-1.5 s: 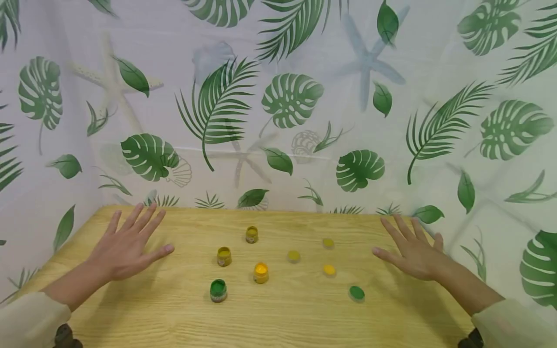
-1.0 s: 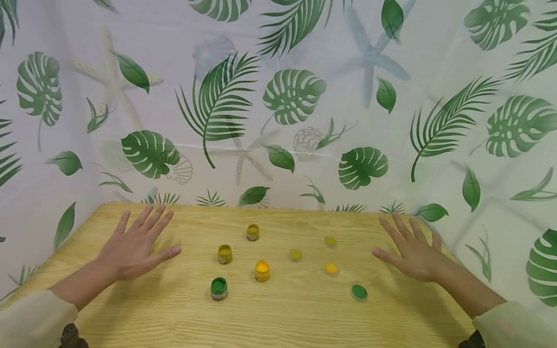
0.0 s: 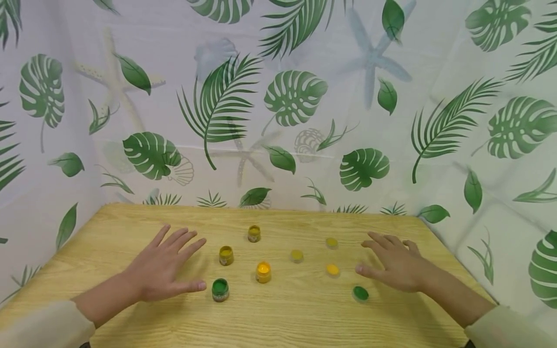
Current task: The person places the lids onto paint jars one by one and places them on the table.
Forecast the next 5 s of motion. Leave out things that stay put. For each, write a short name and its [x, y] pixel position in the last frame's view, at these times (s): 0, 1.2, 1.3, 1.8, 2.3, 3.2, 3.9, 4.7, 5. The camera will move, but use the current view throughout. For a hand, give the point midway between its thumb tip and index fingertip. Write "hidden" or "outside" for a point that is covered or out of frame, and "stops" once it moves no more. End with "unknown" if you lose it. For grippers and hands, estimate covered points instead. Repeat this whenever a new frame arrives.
green paint jar: [220, 290] [220, 290] [220, 290] [220, 289] [223, 287] [246, 304] [266, 305] [273, 309] [274, 308]
green jar lid: [360, 294] [360, 294] [360, 294] [360, 293] [354, 284] [312, 291] [284, 298] [277, 302] [278, 300]
left hand: [220, 253] [231, 282] [232, 282] [234, 282] [237, 279] [255, 295] [272, 298] [278, 302] [280, 301]
right hand: [361, 247] [366, 284] [366, 285] [363, 286] [356, 277] [320, 284] [296, 290] [290, 294] [291, 293]

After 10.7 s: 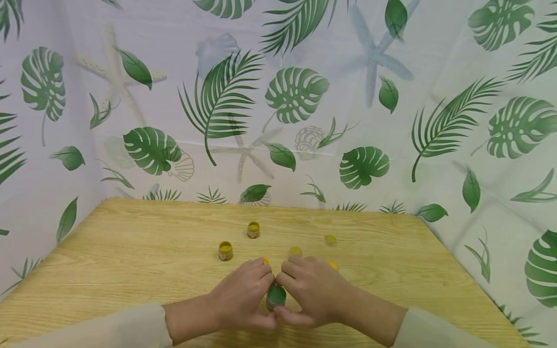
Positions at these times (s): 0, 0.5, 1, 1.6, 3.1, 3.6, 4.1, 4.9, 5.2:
green paint jar: [275, 301] [275, 299] [276, 298] [276, 298] [273, 292] [272, 295] [272, 297] [281, 301] [294, 295]
green jar lid: [277, 294] [277, 293] [277, 292] [277, 292] [275, 288] [273, 289] [273, 292] [282, 296] [295, 290]
left hand: [283, 293] [283, 293] [282, 292] [282, 292] [278, 288] [280, 287] [280, 292] [279, 295] [272, 284]
right hand: [289, 288] [289, 287] [289, 288] [290, 287] [286, 283] [285, 283] [284, 285] [292, 291] [305, 285]

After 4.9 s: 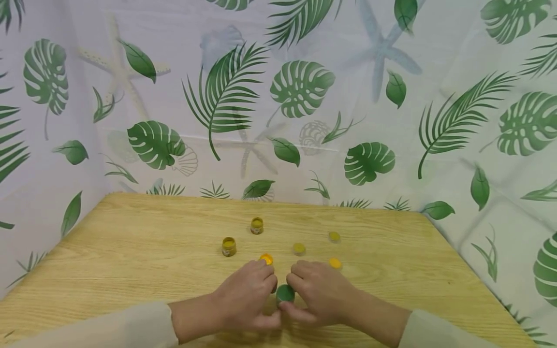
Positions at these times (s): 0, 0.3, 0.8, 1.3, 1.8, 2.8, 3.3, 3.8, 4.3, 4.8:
green paint jar: [285, 298] [298, 292] [331, 287] [349, 280] [364, 265] hidden hidden hidden [366, 263] [366, 263]
green jar lid: [285, 293] [299, 287] [332, 282] [350, 275] [365, 260] hidden hidden hidden [367, 260] [367, 260]
bright yellow paint jar: [266, 261] [266, 261] [266, 261] [266, 261] [264, 261] [261, 261] [249, 264] [249, 267] [254, 268] [262, 271]
bright yellow jar lid: [335, 263] [335, 263] [335, 263] [335, 263] [335, 263] [335, 263] [334, 262] [332, 260] [305, 263] [288, 262]
left hand: [282, 292] [276, 280] [269, 263] [268, 258] [269, 261] [268, 258] [259, 260] [259, 263] [262, 264] [270, 266]
right hand: [296, 288] [309, 282] [338, 277] [354, 271] [367, 258] [348, 248] [342, 256] [337, 256] [315, 258] [298, 257]

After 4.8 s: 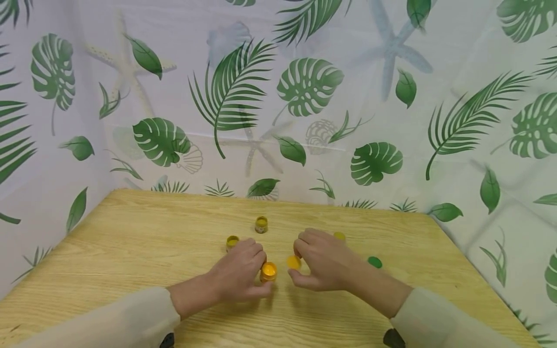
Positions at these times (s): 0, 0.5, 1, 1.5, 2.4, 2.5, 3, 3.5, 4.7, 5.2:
bright yellow jar lid: [293, 263] [282, 270] [280, 274] [281, 272] [277, 270] [277, 271] [279, 266] [281, 269] [279, 270] [277, 272]
right hand: [303, 258] [295, 265] [290, 268] stops

